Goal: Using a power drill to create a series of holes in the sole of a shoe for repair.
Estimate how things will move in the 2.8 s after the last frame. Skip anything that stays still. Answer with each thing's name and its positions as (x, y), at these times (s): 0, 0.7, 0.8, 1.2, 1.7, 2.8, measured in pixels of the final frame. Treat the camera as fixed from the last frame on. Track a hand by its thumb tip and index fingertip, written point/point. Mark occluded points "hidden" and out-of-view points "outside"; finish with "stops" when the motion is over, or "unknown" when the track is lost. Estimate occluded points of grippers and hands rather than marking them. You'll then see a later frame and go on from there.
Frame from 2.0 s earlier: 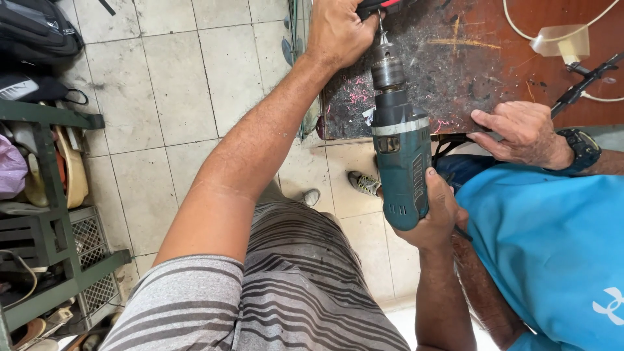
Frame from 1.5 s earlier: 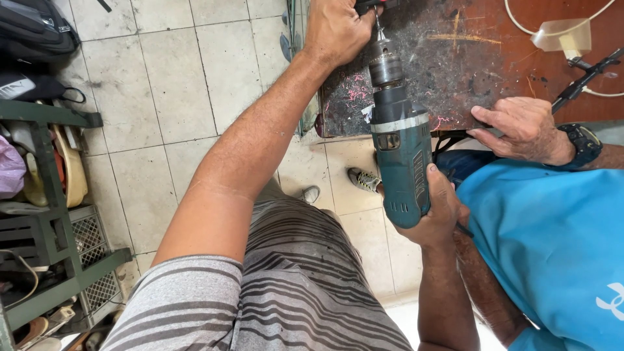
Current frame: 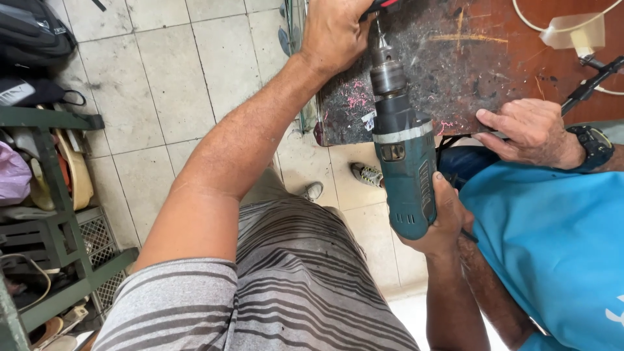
right hand: (398, 201)/(438, 179) (401, 202)/(435, 176) (400, 200)/(436, 176) (399, 198)/(433, 174) (382, 202)/(432, 184) (397, 207)/(434, 182)

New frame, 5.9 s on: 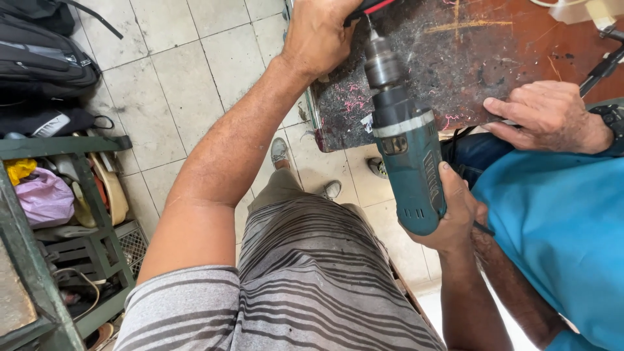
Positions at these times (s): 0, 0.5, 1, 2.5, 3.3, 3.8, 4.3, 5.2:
right hand: (410, 197)/(446, 166) (404, 214)/(445, 183) (409, 214)/(447, 183) (419, 206)/(452, 177) (417, 202)/(450, 170) (412, 203)/(449, 169) (413, 200)/(445, 168) (407, 209)/(446, 177)

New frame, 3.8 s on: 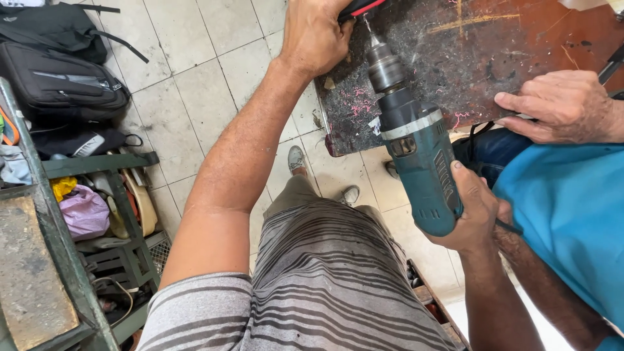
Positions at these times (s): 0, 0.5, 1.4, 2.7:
black shoe with red sole: (361, 6) (358, 9) (361, 2) outside

